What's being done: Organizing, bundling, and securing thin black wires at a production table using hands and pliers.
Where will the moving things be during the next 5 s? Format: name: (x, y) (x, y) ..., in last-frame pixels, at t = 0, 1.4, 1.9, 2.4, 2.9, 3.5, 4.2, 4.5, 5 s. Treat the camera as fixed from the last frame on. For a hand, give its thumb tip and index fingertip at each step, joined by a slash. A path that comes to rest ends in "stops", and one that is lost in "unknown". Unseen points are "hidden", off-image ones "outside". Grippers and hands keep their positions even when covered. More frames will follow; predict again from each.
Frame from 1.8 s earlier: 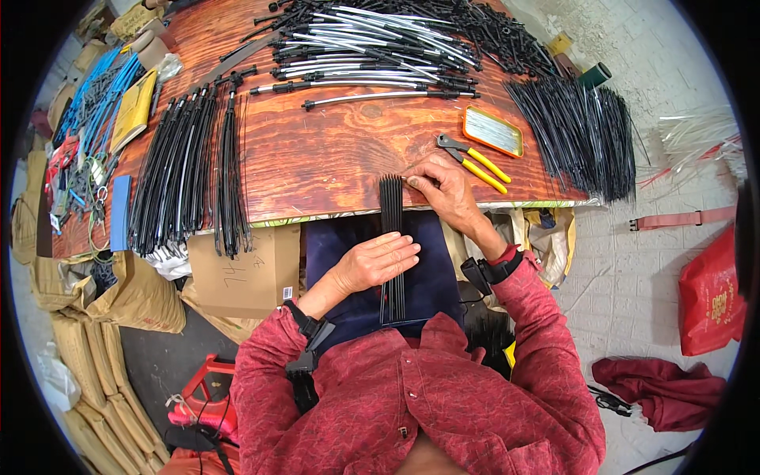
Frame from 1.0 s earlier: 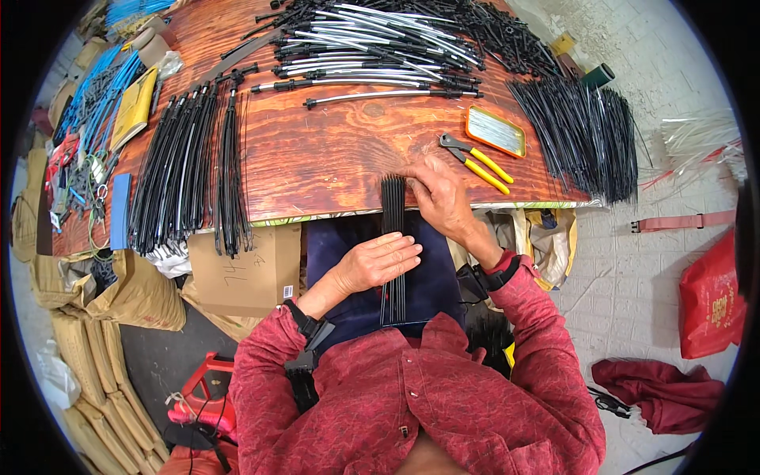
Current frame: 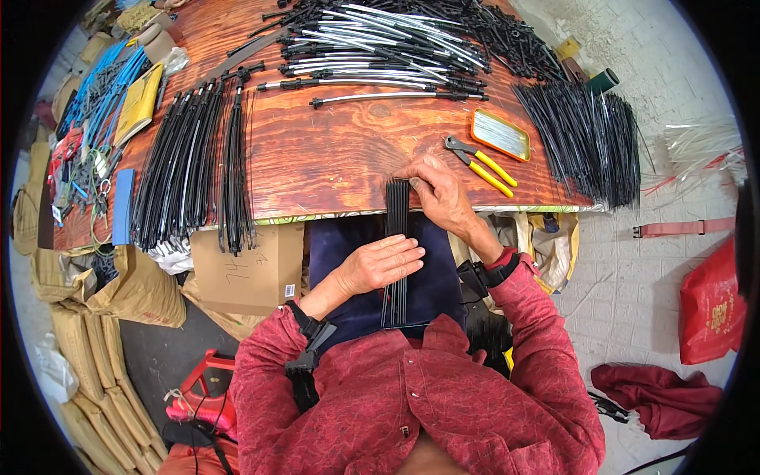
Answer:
bundle of thin black wire ribs: (397, 248) (394, 250) (394, 252) (393, 253) (391, 257) (396, 330) (395, 271) (393, 267) (399, 257)
left hand: (405, 268)/(418, 261) (403, 270)/(417, 263) (403, 272)/(416, 264) (398, 270)/(416, 262) (398, 271)/(416, 264) (433, 305)/(448, 294) (418, 287)/(421, 277) (413, 283)/(415, 275) (414, 276)/(417, 271)
right hand: (415, 179)/(404, 175) (409, 182)/(397, 178) (401, 186)/(394, 181) (415, 183)/(411, 173) (411, 184)/(407, 174) (449, 202)/(437, 190) (430, 236)/(374, 241) (432, 213)/(385, 215) (415, 220)/(371, 236)

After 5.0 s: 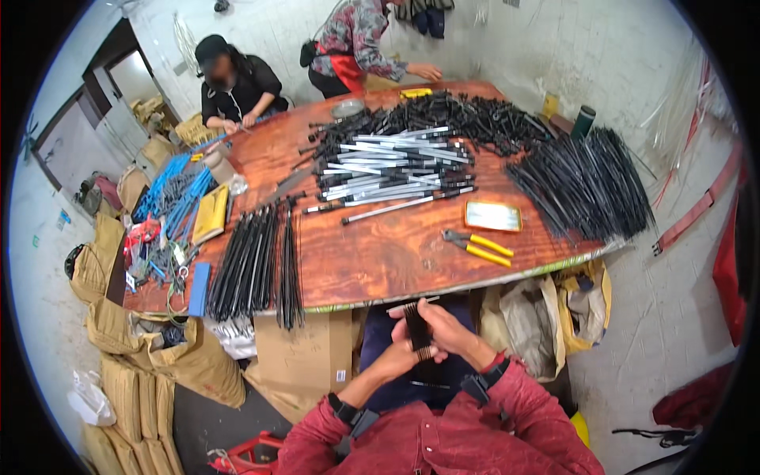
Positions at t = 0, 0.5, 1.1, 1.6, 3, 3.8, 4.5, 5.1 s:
bundle of thin black wire ribs: (419, 332) (427, 337) (429, 343) (433, 345) (426, 345) (423, 356) stops
left hand: (437, 349)/(441, 346) (443, 362)/(448, 365) (443, 364)/(449, 366) (446, 369)/(448, 371) (447, 366)/(450, 367) (446, 375)/(454, 375) stops
right hand: (421, 299)/(395, 317) (439, 287)/(404, 311) (430, 307)/(411, 323) (429, 322)/(421, 328) (424, 319)/(405, 328) (409, 321)/(399, 318) (413, 316)/(408, 319) (414, 316)/(408, 319)

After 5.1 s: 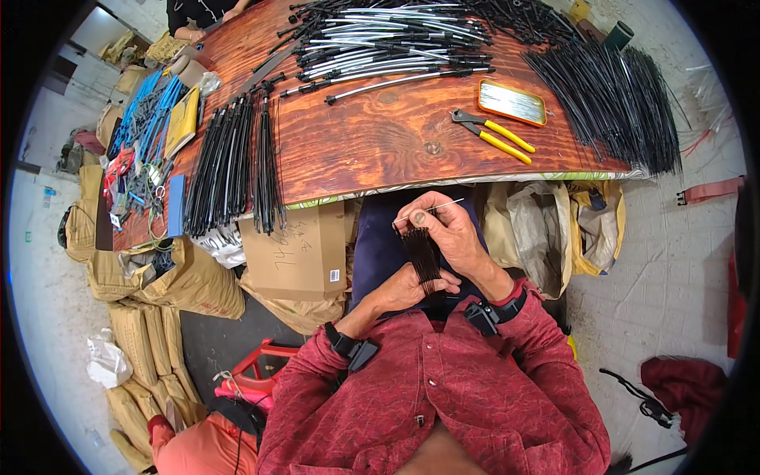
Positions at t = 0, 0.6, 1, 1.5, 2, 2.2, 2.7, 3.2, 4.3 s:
bundle of thin black wire ribs: (422, 258) (421, 252) (424, 255) (420, 252) (424, 250) (428, 251) (430, 252) (433, 248) (470, 226)
left hand: (449, 283)/(457, 282) (446, 280)/(450, 285) (450, 283)/(452, 289) (447, 281)/(451, 286) (445, 282)/(448, 287) (446, 283)/(449, 289) (446, 280)/(451, 283) (441, 281)/(443, 278) (359, 103)/(357, 90)
right hand: (413, 213)/(406, 215) (413, 214)/(390, 215) (416, 217)/(400, 224) (431, 209)/(395, 232) (444, 200)/(403, 245) (433, 203)/(408, 247) (424, 230)/(414, 244) (428, 230)/(418, 253) (461, 212)/(456, 232)

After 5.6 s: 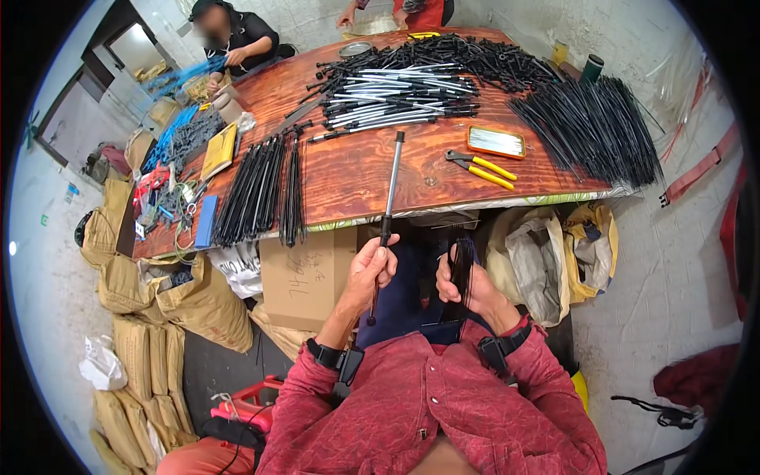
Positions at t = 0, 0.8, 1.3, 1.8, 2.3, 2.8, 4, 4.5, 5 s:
bundle of thin black wire ribs: (462, 273) (448, 279) (441, 279) (434, 284) (413, 272) (438, 254) (406, 253) (402, 256) (385, 256)
silver shaft with black fittings: (387, 223) (387, 274) (388, 296) (332, 268) (359, 250) (387, 246) (386, 240) (383, 240) (371, 235)
left hand: (381, 247)/(395, 236) (387, 309)/(395, 294) (355, 313)/(360, 300) (303, 265)/(294, 258) (365, 219)/(357, 190) (388, 220)/(379, 193) (382, 224)/(378, 199) (366, 226)/(375, 205) (361, 226)/(358, 201)
right hand: (453, 254)/(447, 276) (438, 262)/(434, 283) (432, 264)/(429, 286) (425, 258)/(424, 290) (406, 246)/(404, 286) (429, 226)/(425, 264) (401, 232)/(396, 266) (400, 229)/(391, 268) (382, 228)/(373, 269)

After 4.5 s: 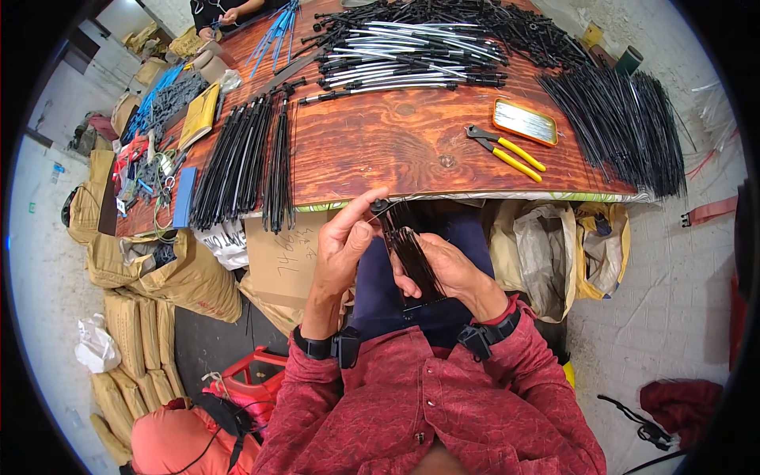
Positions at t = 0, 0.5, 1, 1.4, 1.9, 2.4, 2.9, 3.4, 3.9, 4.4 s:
bundle of thin black wire ribs: (411, 258) (391, 260) (359, 268) (360, 251) (352, 255) (352, 263) (352, 265) (358, 263) (357, 262) (356, 248)
silver shaft with black fittings: (391, 246) (375, 241) (350, 245) (349, 237) (346, 238) (344, 249) (349, 248) (354, 251) (354, 249) (353, 236)
left hand: (369, 223)/(379, 191) (363, 223)/(359, 186) (334, 221)/(335, 197) (326, 196)/(328, 178) (324, 203)/(327, 185) (319, 208)/(334, 189) (327, 207)/(335, 190) (331, 209)/(337, 193) (328, 210)/(339, 192) (327, 197)/(337, 174)
right hand: (410, 224)/(396, 270) (390, 227)/(375, 271) (354, 249)/(374, 276) (346, 220)/(357, 254) (342, 234)/(352, 241) (343, 239)/(361, 253) (344, 246)/(368, 249) (350, 242)/(374, 252) (350, 240)/(362, 256) (345, 225)/(362, 249)

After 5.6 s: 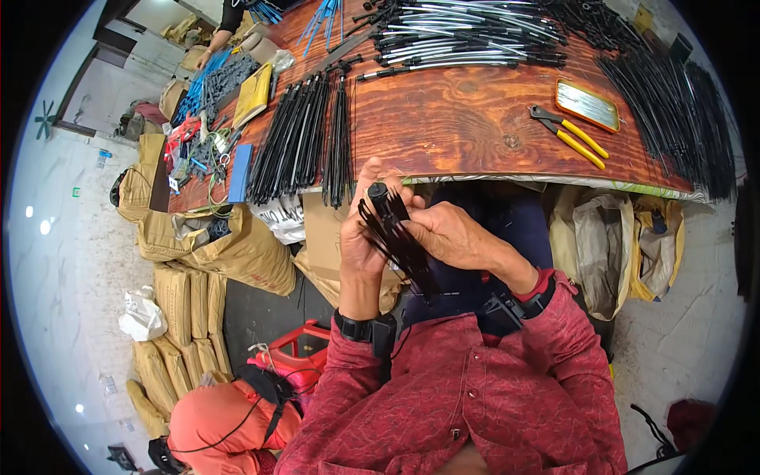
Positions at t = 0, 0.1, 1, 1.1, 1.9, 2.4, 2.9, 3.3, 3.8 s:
bundle of thin black wire ribs: (400, 243) (400, 240) (393, 256) (393, 256) (388, 258) (381, 259) (379, 266) (380, 262) (384, 258)
silver shaft with black fittings: (394, 232) (395, 228) (385, 241) (385, 242) (382, 245) (373, 246) (369, 254) (375, 251) (379, 248)
left hand: (368, 199)/(374, 163) (366, 199)/(358, 164) (366, 211)/(361, 188) (362, 213)/(360, 188) (369, 219)/(358, 188) (347, 221)/(349, 193) (347, 224)/(344, 205) (355, 231)/(348, 203) (360, 220)/(346, 200)
right hand: (399, 225)/(410, 240) (395, 222)/(408, 236) (383, 239)/(399, 245) (383, 239)/(397, 246) (380, 240)/(398, 248) (368, 242)/(387, 251) (366, 250)/(384, 257) (373, 247)/(388, 256) (376, 238)/(390, 245)

